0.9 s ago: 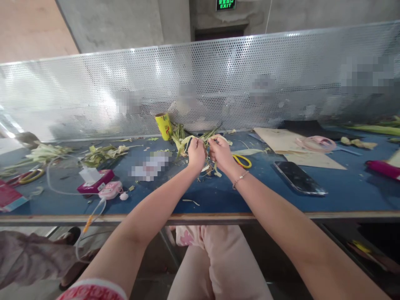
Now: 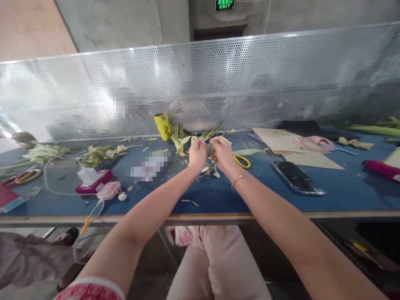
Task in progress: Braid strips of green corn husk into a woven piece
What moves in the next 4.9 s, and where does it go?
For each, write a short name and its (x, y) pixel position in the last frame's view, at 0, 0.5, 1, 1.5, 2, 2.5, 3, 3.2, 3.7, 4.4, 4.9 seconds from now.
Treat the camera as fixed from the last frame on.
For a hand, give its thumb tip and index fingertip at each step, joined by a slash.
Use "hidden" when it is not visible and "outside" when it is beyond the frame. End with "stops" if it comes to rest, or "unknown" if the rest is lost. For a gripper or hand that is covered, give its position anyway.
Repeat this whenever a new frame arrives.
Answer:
bunch of pale green corn husk strips: (208, 148) (205, 149) (205, 148) (211, 153) (212, 155) (207, 150) (205, 157) (207, 156) (214, 156) (209, 154) (210, 159)
left hand: (205, 139)/(201, 146) (200, 137)/(198, 143) (191, 128)/(193, 129) (213, 151)/(211, 151) (215, 151)/(210, 153) (205, 144)/(201, 146) (203, 147)/(201, 145) (204, 148)/(203, 147) (217, 152)/(214, 156) (204, 147)/(203, 149) (212, 161)/(206, 163)
right hand: (209, 137)/(214, 143) (207, 140)/(214, 144) (212, 147)/(220, 150) (209, 146)/(216, 150) (210, 147)/(211, 150) (218, 147)/(210, 142) (204, 154)/(196, 153) (205, 149)/(198, 151) (213, 140)/(214, 147) (210, 145)/(214, 154) (213, 142)/(214, 147)

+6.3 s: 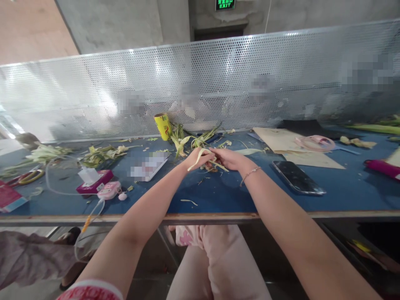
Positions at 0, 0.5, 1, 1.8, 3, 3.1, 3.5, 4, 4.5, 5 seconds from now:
bunch of pale green corn husk strips: (211, 158) (214, 161) (212, 160) (207, 156) (207, 151) (207, 151) (206, 151) (208, 153) (208, 151) (206, 150)
left hand: (216, 157)/(213, 162) (214, 158)/(212, 164) (208, 152)/(206, 159) (205, 150)/(206, 152) (206, 147)/(201, 144) (206, 147)/(201, 145) (202, 146)/(200, 143) (207, 145)/(205, 148) (205, 148)/(204, 150) (205, 144)/(203, 147)
right hand: (206, 148)/(210, 157) (218, 140)/(216, 141) (225, 132)/(224, 135) (207, 152)/(210, 154) (211, 150)/(209, 148) (211, 150)/(209, 148) (212, 151)/(208, 149) (210, 148)/(211, 148) (210, 147)/(209, 149) (206, 148)/(207, 150)

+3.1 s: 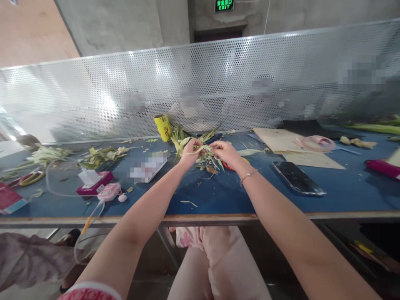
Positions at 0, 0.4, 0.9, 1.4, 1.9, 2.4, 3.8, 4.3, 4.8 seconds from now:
right hand: (211, 151)/(208, 149) (212, 152)/(207, 150) (209, 149)/(211, 149) (209, 148)/(208, 150) (205, 149)/(207, 151) (210, 143)/(212, 146) (221, 130)/(214, 145) (220, 132)/(215, 145) (211, 142)/(213, 148)

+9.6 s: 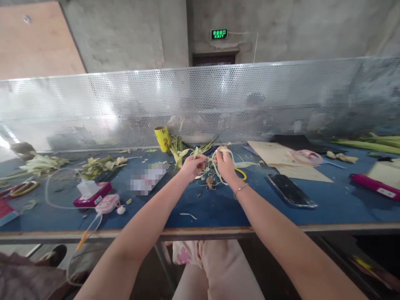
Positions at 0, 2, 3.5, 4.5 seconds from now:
left hand: (209, 157)/(204, 158) (203, 155)/(202, 160) (199, 153)/(197, 158) (203, 153)/(203, 158)
right hand: (217, 151)/(217, 152) (215, 148)/(216, 152) (205, 156)/(207, 161) (208, 156)/(208, 157)

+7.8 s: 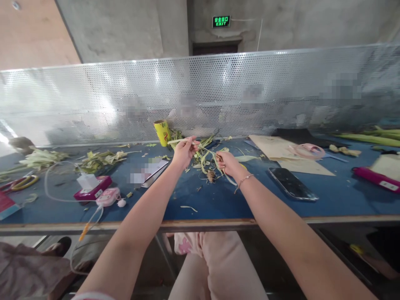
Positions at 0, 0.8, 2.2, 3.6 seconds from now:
bunch of pale green corn husk strips: (206, 154) (209, 160) (208, 157) (211, 167)
left hand: (193, 137)/(195, 139) (209, 158)/(204, 160) (204, 151)/(201, 155) (214, 166)/(208, 168)

